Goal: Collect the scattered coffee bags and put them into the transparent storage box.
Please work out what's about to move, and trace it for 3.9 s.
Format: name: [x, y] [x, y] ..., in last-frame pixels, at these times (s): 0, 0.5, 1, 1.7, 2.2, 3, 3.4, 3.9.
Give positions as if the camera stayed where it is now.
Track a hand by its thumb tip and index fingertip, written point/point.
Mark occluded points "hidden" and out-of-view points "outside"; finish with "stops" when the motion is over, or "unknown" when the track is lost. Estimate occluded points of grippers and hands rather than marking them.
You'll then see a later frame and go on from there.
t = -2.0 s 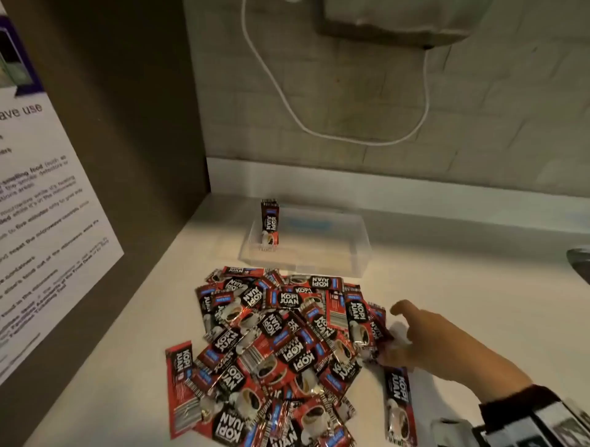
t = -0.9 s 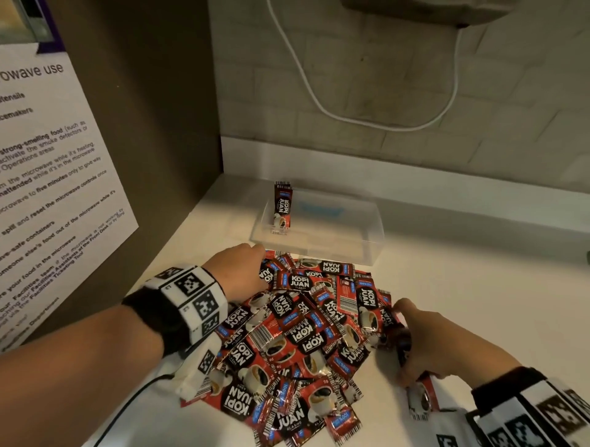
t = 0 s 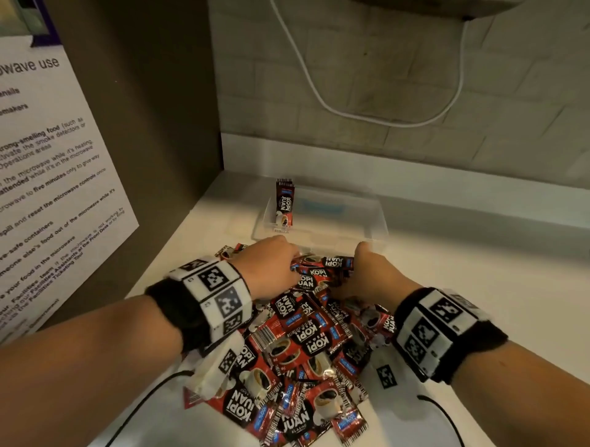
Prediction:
thin bunch of coffee sachets: [384, 297] [368, 258] [355, 260] [370, 248] [378, 294] [387, 244] [359, 191] [377, 176]
left hand: [300, 272]/[297, 261] [297, 268]/[297, 265] [267, 273]/[292, 260] [290, 320]/[298, 285] [308, 282]/[308, 268] [312, 254]/[313, 251] [351, 235]/[362, 211] [388, 196]/[385, 188]
right hand: [327, 295]/[352, 263] [365, 273]/[369, 270] [345, 276]/[343, 274] [355, 253]/[355, 253] [383, 329]/[361, 289] [365, 246]/[366, 241] [333, 180]/[329, 185] [394, 138]/[367, 155]

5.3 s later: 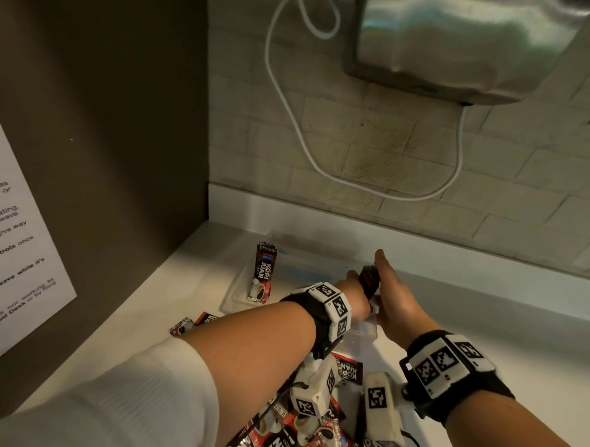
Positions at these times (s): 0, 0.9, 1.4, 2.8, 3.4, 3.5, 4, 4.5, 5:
pile of red and black coffee sachets: [295, 426] [295, 426] [295, 426] outside outside outside outside stops
thin bunch of coffee sachets: [369, 281] [360, 296] stops
bunch of red and black coffee sachets: hidden hidden [371, 429] [255, 427] outside outside [288, 405] [284, 401] [319, 400]
left hand: [367, 302]/[353, 276] [310, 305]/[317, 270] outside/[198, 398] outside/[177, 437] [229, 439]/[216, 400] [227, 434]/[219, 394] [184, 405]/[211, 390] outside outside
right hand: [377, 250]/[367, 261] [391, 295]/[393, 297] outside/[353, 416] outside/[256, 436] outside outside outside/[273, 404] [270, 430]/[271, 414] [308, 442]/[300, 405]

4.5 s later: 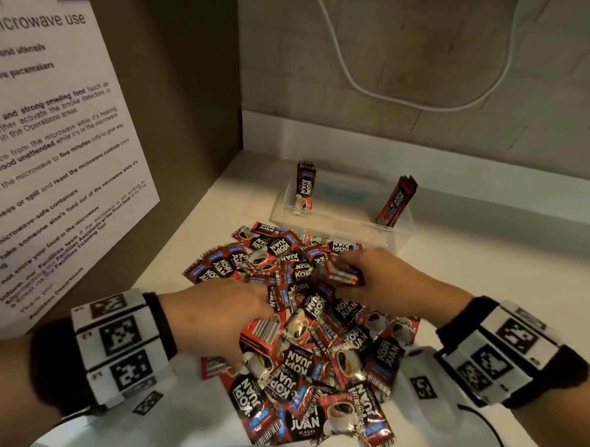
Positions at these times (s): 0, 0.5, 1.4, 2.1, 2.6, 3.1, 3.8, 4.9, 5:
thin bunch of coffee sachets: [396, 202] [396, 202] [396, 202] [396, 202] [396, 202] [406, 197] [411, 197] stops
bunch of red and black coffee sachets: [341, 273] [369, 271] [366, 241] [393, 195] [378, 171] [396, 197] [400, 198] stops
left hand: [254, 369]/[275, 322] [273, 360]/[278, 325] [325, 238]/[326, 207] [403, 216]/[406, 175] [385, 187]/[375, 168] [396, 234]/[386, 193] [402, 235]/[388, 198] [407, 233]/[384, 190] [407, 233]/[383, 190]
right hand: [332, 293]/[331, 282] [363, 299]/[354, 275] [352, 263]/[351, 248] [431, 149]/[374, 169] [440, 156]/[426, 169] [419, 169]/[400, 182] [421, 170]/[402, 183] [426, 168]/[410, 176] [428, 167]/[413, 176]

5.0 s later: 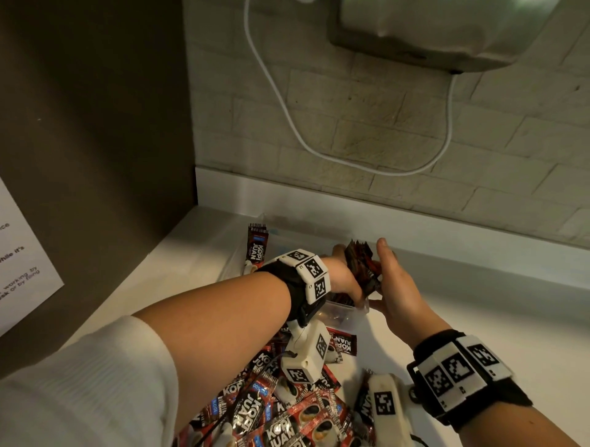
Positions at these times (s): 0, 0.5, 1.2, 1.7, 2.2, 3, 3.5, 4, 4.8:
pile of red and black coffee sachets: [277, 406] [277, 406] [277, 406] [277, 406] [277, 406] [249, 434] [262, 425] [251, 430] [256, 415]
thick bunch of coffee sachets: hidden hidden [371, 425] outside outside outside outside outside [306, 438]
left hand: [364, 308]/[340, 255] [279, 282]/[281, 243] [215, 341]/[204, 320] [217, 299]/[210, 299] [254, 439]/[235, 403] outside outside outside outside
right hand: [379, 239]/[368, 243] [393, 301]/[393, 301] [381, 433]/[375, 413] outside outside outside outside outside outside/[287, 413]

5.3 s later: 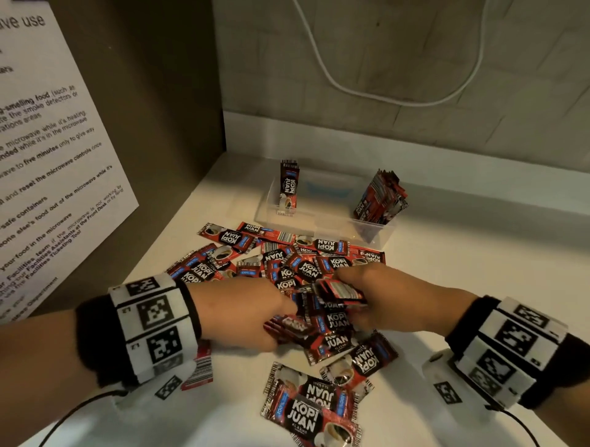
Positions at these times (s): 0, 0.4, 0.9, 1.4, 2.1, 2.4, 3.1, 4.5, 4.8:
pile of red and black coffee sachets: [300, 286] [325, 285] stops
bunch of red and black coffee sachets: [376, 196] [376, 196] [376, 196] [376, 196] [376, 196] [380, 195] [387, 194] [388, 194] [382, 199]
thick bunch of coffee sachets: [339, 294] [331, 306] [323, 211] [338, 178] [370, 199] [369, 196] [377, 195] [380, 193] [371, 195]
left hand: [286, 342]/[284, 335] [295, 297]/[311, 266] [371, 237]/[338, 203] [357, 175]/[358, 175] [393, 206]/[363, 191] [391, 225]/[365, 200] [390, 228]/[366, 191] [399, 232]/[372, 188] [390, 221]/[360, 173]
right hand: [345, 318]/[331, 294] [338, 329]/[324, 298] [317, 233]/[312, 209] [339, 225]/[346, 166] [404, 177]/[409, 177] [391, 172]/[388, 174] [403, 168]/[394, 175] [417, 162]/[412, 169] [428, 159]/[418, 165]

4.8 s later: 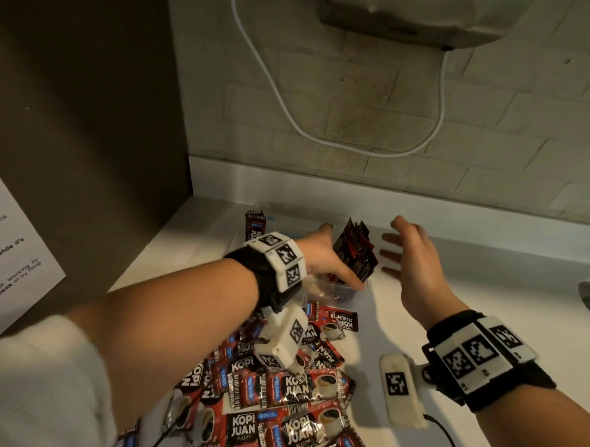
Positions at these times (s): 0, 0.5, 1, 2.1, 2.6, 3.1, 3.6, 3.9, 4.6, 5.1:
pile of red and black coffee sachets: [272, 392] [272, 392] [232, 423] [244, 435] outside stops
small handful of coffee sachets: hidden hidden hidden [222, 300] [218, 318] [196, 301] [253, 339] [257, 333] [257, 340] [266, 337]
small handful of coffee sachets: hidden hidden hidden hidden [322, 360] [345, 322] [334, 333] [340, 323] [352, 345] [342, 350]
left hand: [360, 283]/[330, 225] [217, 317]/[196, 261] outside/[182, 342] [225, 341]/[234, 301] [211, 362]/[219, 308] [186, 322]/[190, 322] [260, 366]/[255, 347] [257, 367]/[256, 342] [246, 359]/[256, 359] [274, 370]/[265, 358]
right hand: [395, 217]/[387, 221] [306, 362]/[295, 323] [286, 406]/[287, 330] [258, 372]/[265, 316] [327, 409]/[310, 364] [346, 332]/[351, 330] [321, 354]/[320, 328] [339, 339]/[341, 335] [349, 362]/[359, 357] [336, 394]/[335, 354]

